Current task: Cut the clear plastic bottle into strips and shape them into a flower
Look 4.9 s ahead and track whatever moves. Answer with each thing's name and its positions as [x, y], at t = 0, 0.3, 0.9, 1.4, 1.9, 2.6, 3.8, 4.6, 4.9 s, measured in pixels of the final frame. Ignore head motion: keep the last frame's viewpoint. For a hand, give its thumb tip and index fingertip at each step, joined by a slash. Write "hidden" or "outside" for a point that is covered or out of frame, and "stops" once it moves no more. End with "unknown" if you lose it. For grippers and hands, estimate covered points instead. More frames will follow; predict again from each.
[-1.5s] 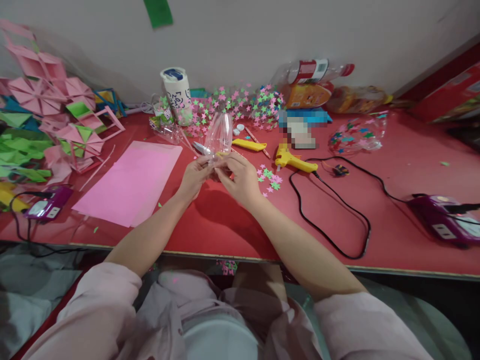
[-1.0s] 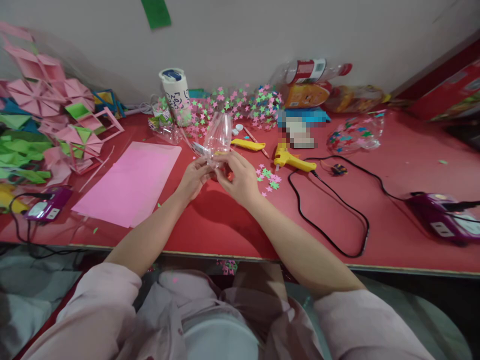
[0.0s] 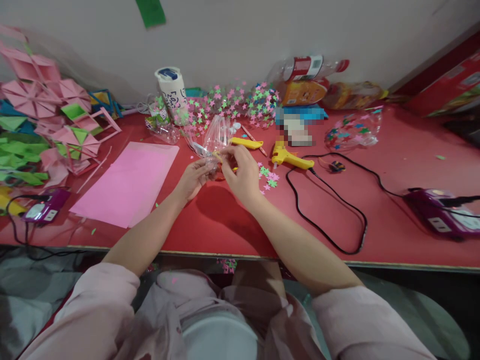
right hand: [225, 159]/[219, 156] [224, 160]/[220, 154] [220, 162]/[218, 164] [218, 162]/[211, 165] [224, 159]/[215, 156] [219, 162]/[216, 164] [227, 159]/[215, 156] [218, 161]/[214, 164] [215, 164]/[213, 168]

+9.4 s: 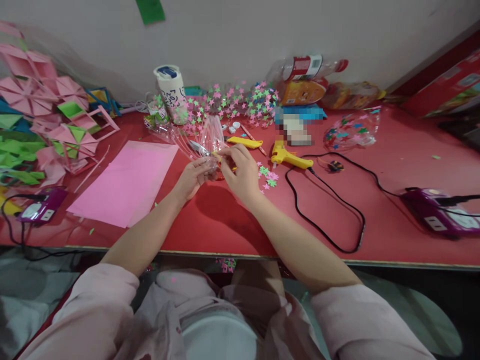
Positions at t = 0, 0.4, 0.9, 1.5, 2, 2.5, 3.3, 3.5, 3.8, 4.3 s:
right hand: [224, 159]/[216, 157] [222, 159]/[215, 154] [218, 161]/[214, 163] [216, 163]/[210, 166] [224, 158]/[215, 155] [224, 158]/[219, 156] [214, 164]/[211, 168] [216, 163]/[211, 166] [227, 159]/[217, 155] [223, 158]/[218, 153]

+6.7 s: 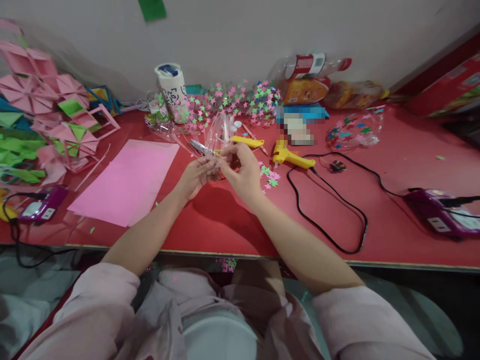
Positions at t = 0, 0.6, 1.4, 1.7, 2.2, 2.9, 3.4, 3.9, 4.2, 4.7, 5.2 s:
right hand: [221, 159]/[220, 158] [217, 162]/[213, 166] [225, 157]/[215, 154] [224, 157]/[216, 154] [219, 161]/[216, 162] [218, 161]/[211, 162] [224, 156]/[217, 154] [223, 158]/[215, 155] [223, 158]/[214, 153] [221, 159]/[215, 157] [215, 163]/[212, 168]

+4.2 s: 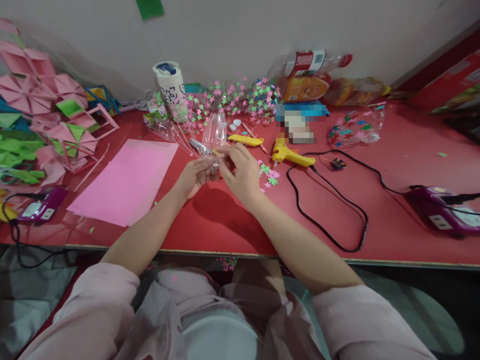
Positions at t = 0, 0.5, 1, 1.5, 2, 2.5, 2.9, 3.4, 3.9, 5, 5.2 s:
right hand: [222, 157]/[213, 152] [220, 157]/[213, 156] [214, 162]/[211, 167] [223, 155]/[214, 154] [223, 156]/[217, 151] [221, 157]/[220, 158] [216, 161]/[210, 165] [217, 161]/[206, 159] [222, 156]/[215, 154] [215, 163]/[206, 163] [215, 162]/[207, 161]

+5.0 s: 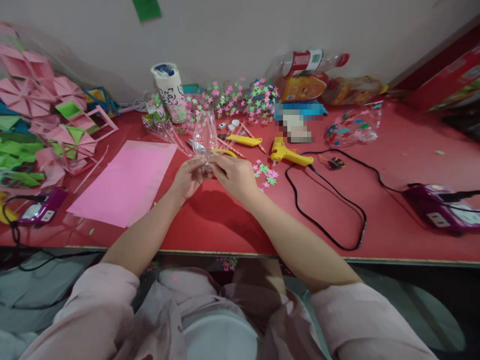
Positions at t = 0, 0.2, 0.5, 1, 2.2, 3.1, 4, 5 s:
clear plastic bottle piece cut into strips: [205, 143] [204, 142] [193, 143] [192, 151] [201, 146] [199, 144] [193, 149] [195, 132]
left hand: [210, 156]/[208, 162] [209, 158]/[208, 158] [204, 155]/[200, 148] [202, 148]/[195, 139] [210, 159]/[206, 154] [210, 158]/[206, 154] [201, 151]/[196, 145] [204, 154]/[203, 149]
right hand: [213, 163]/[205, 164] [214, 162]/[205, 161] [221, 162]/[211, 154] [246, 135]/[245, 145] [217, 166]/[209, 163] [213, 171]/[207, 171] [230, 161]/[228, 160] [240, 100]/[230, 98]

